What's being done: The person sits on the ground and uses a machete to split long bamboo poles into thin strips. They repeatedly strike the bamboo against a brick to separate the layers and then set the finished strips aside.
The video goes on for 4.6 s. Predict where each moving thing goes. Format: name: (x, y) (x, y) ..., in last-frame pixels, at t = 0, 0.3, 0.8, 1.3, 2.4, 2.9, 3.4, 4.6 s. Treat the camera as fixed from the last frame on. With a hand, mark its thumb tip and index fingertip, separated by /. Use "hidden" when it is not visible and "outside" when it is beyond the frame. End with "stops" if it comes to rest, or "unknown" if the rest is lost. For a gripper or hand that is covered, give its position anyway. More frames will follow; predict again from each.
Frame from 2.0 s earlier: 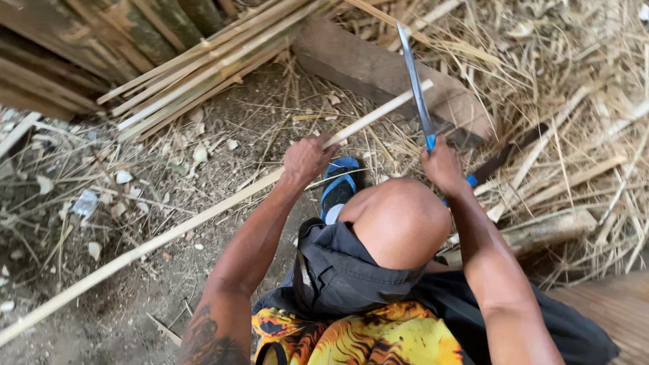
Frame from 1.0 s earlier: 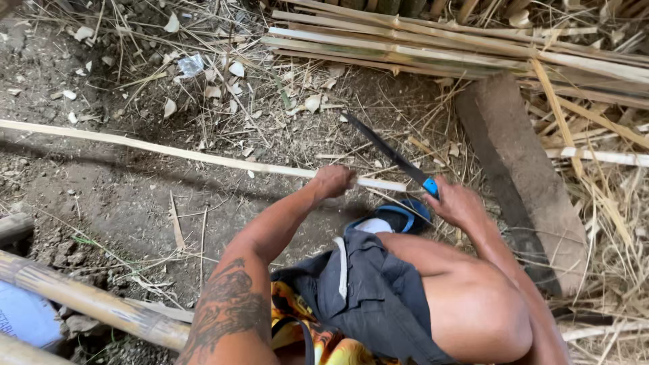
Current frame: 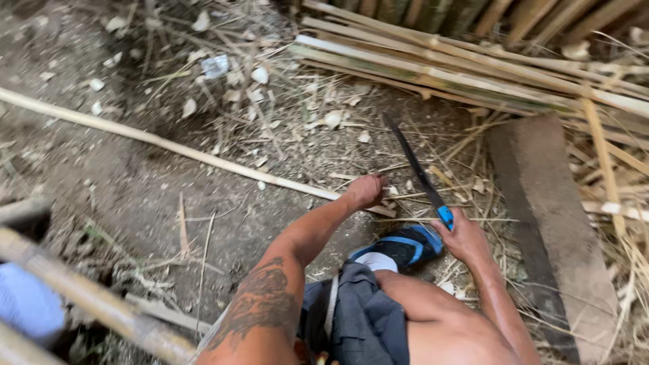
machete with blue handle: (422, 177) (447, 165) (493, 159) (559, 207) outside outside outside (577, 337)
long pale bamboo strip: (193, 154) (358, 301) stops
green-backed bamboo strip: hidden (458, 93) (489, 92) (472, 58) (608, 295) outside (591, 311) (585, 332)
left hand: (384, 192)/(383, 187) (416, 142)/(415, 129) (467, 108)/(475, 80) (500, 68)/(507, 52) (475, 278)/(474, 254) (569, 339)/(598, 309) (451, 271)/(439, 251) (462, 291)/(444, 283)
right hand: (433, 222)/(447, 218) (451, 211)/(465, 208) (482, 202)/(495, 201) (521, 249)/(528, 258) outside outside outside outside

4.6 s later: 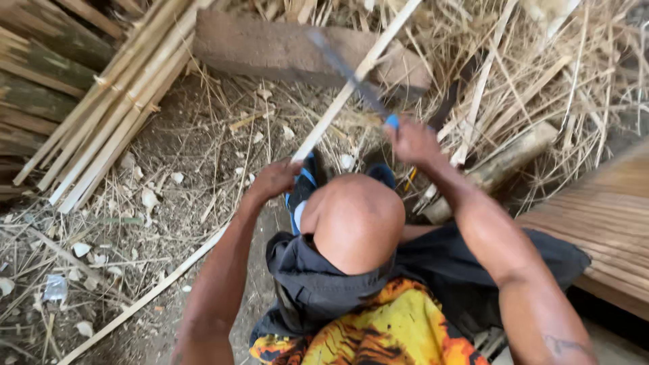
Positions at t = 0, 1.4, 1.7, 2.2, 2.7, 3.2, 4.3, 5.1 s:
machete with blue handle: (363, 89) (311, 129) (365, 75) (379, 64) (331, 111) (333, 88) (375, 67) (376, 65)
green-backed bamboo strip: (353, 83) (340, 87) (319, 107) (313, 122) (294, 146) (299, 141) (290, 148) (290, 159)
left hand: (301, 162)/(296, 172) (305, 144)/(290, 143) (278, 180)/(260, 180) (285, 171)/(274, 167) (287, 169)/(282, 165) (306, 149)/(291, 147) (301, 155)/(280, 151) (302, 167)/(286, 152)
right hand: (386, 127)/(398, 124) (375, 137)/(385, 130) (386, 109)/(400, 111) (396, 100)/(410, 102) (366, 133)/(382, 126) (362, 125)/(377, 125) (393, 103)/(404, 107) (391, 101)/(407, 104)

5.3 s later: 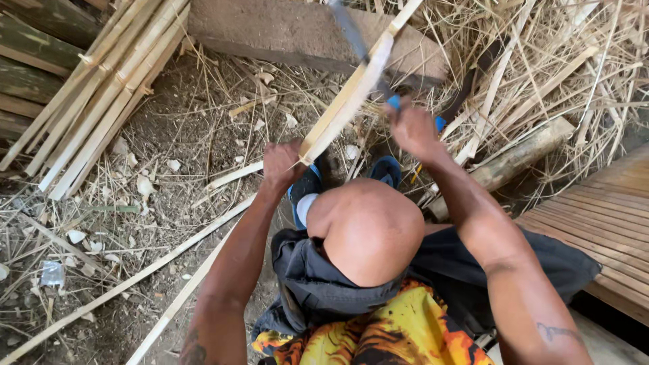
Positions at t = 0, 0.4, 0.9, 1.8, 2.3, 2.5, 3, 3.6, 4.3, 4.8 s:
machete with blue handle: (367, 63) (347, 78) (389, 55) (322, 94) (379, 56) (380, 56) (368, 61) (327, 89) (413, 55) (428, 36)
green-backed bamboo strip: (304, 150) (287, 168) (278, 202) (319, 122) (300, 136) (314, 123) (291, 166) (292, 161) (330, 115) (286, 176)
left hand: (308, 156)/(299, 149) (282, 177)/(274, 171) (225, 216)/(236, 196) (320, 136)/(303, 131) (309, 143)/(284, 113) (319, 140)/(301, 127) (289, 169)/(275, 164) (290, 174)/(276, 167) (340, 118)/(335, 124) (284, 200)/(272, 206)
right hand: (384, 110)/(399, 117) (376, 120)/(387, 115) (408, 106)/(424, 96) (359, 138)/(376, 134) (396, 97)/(417, 92) (396, 95)/(413, 94) (395, 86)/(414, 83) (366, 126)/(383, 122) (422, 88)/(437, 103) (437, 71)/(456, 70)

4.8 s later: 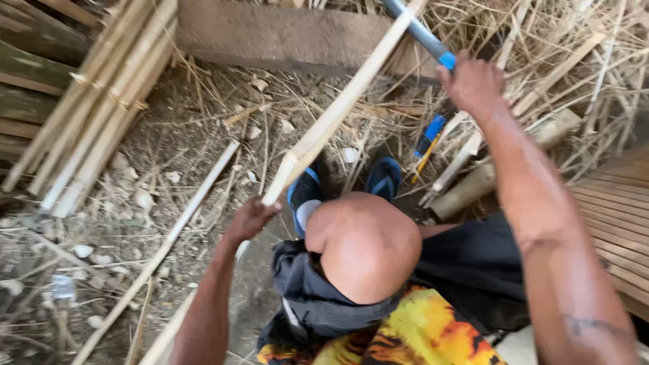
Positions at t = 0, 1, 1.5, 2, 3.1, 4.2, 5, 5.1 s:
machete with blue handle: (422, 34) (402, 54) (328, 127) (411, 51) (439, 35) (383, 63) (410, 47) (387, 52)
green-backed bamboo strip: (282, 182) (345, 109) (328, 148) (322, 160) (297, 189) (279, 196) (286, 187) (284, 187)
thin yellowish bamboo layer: hidden hidden hidden hidden (296, 173) (337, 129) (334, 119) (334, 118)
left hand: (280, 207)/(269, 212) (345, 111)/(336, 129) (318, 161)/(314, 169) (344, 123)/(334, 110) (331, 126)/(317, 108) (314, 161)/(312, 165) (302, 164)/(301, 179) (303, 160)/(302, 176)
right hand: (433, 70)/(453, 68) (412, 93)/(423, 102) (408, 91)/(427, 92) (428, 86)/(439, 93) (442, 71)/(459, 74) (403, 106)/(413, 120) (421, 87)/(425, 99) (406, 101)/(417, 110)

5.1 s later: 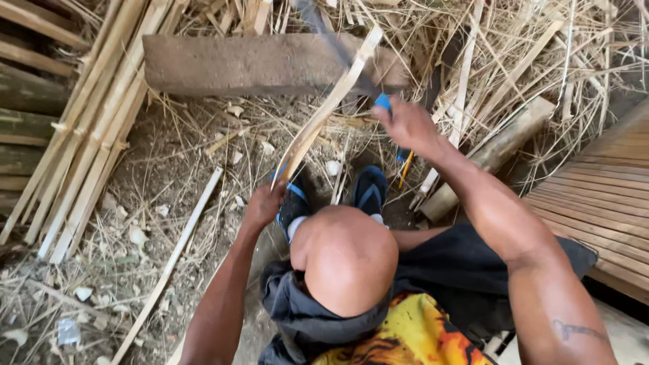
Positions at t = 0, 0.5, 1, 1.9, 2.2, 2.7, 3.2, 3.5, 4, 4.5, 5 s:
machete with blue handle: (350, 63) (410, 63) (452, 82) (401, 91) (399, 88) (418, 86) (435, 85) (426, 84) (400, 92) (392, 90) (429, 82)
green-backed bamboo strip: (262, 208) (234, 217) (269, 192) stops
thin yellowish bamboo layer: (309, 132) (281, 137) (389, 67) (341, 101) (282, 128) (363, 61) (261, 158) (351, 99) (355, 118) (294, 170) (306, 97)
left hand: (283, 176)/(285, 192) (272, 152)/(263, 139) (392, 68)/(377, 23) (343, 104)/(343, 93) (283, 146)/(278, 132) (379, 39)/outside (307, 123)/(302, 118) (355, 103)/(349, 107) (386, 48)/(380, 19) (290, 180)/(287, 171) (316, 114)/(305, 87)
right hand: (374, 110)/(389, 116) (413, 104)/(413, 115) (429, 131)/(417, 143) (401, 135)/(399, 149) (402, 135)/(399, 150) (412, 130)/(402, 147) (421, 133)/(404, 146) (418, 144)/(407, 147) (402, 137)/(393, 154) (396, 139)/(387, 155) (420, 132)/(405, 148)

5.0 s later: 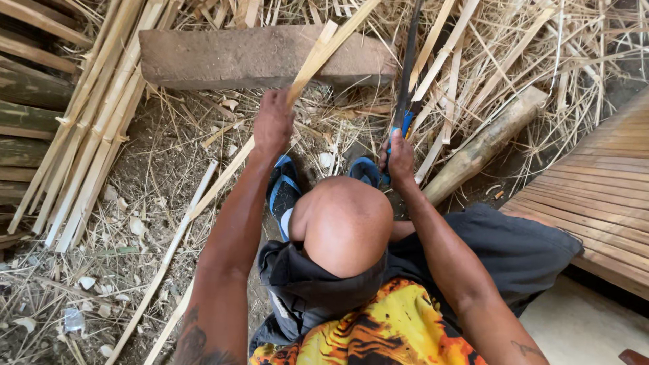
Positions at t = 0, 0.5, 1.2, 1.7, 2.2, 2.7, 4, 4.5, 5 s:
machete with blue handle: (406, 81) (418, 75) (391, 57) (374, 46) (404, 82) (345, 73) (286, 131) (354, 58) (334, 81)
green-backed bamboo strip: (180, 312) (180, 312) (180, 312) (180, 312) (180, 312) (263, 152) (265, 164) (258, 174) (266, 161)
thin yellowish bamboo layer: (289, 99) (343, 91) (315, 59) (422, 102) (477, 96) stops
left hand: (296, 115)/(286, 89) (339, 95)/(338, 93) (414, 85)/(438, 77) (474, 74)/(508, 57) (317, 96)/(316, 86) (271, 140)/(262, 144) (280, 147)/(279, 150) (270, 167)/(266, 164) (280, 147)/(279, 153)
right hand: (399, 131)/(386, 147) (405, 124)/(396, 121) (374, 131)/(370, 148) (373, 139)/(371, 138) (402, 123)/(406, 124) (348, 121)/(339, 122) (328, 154)/(348, 148) (379, 93)/(395, 90) (372, 119)/(397, 109)

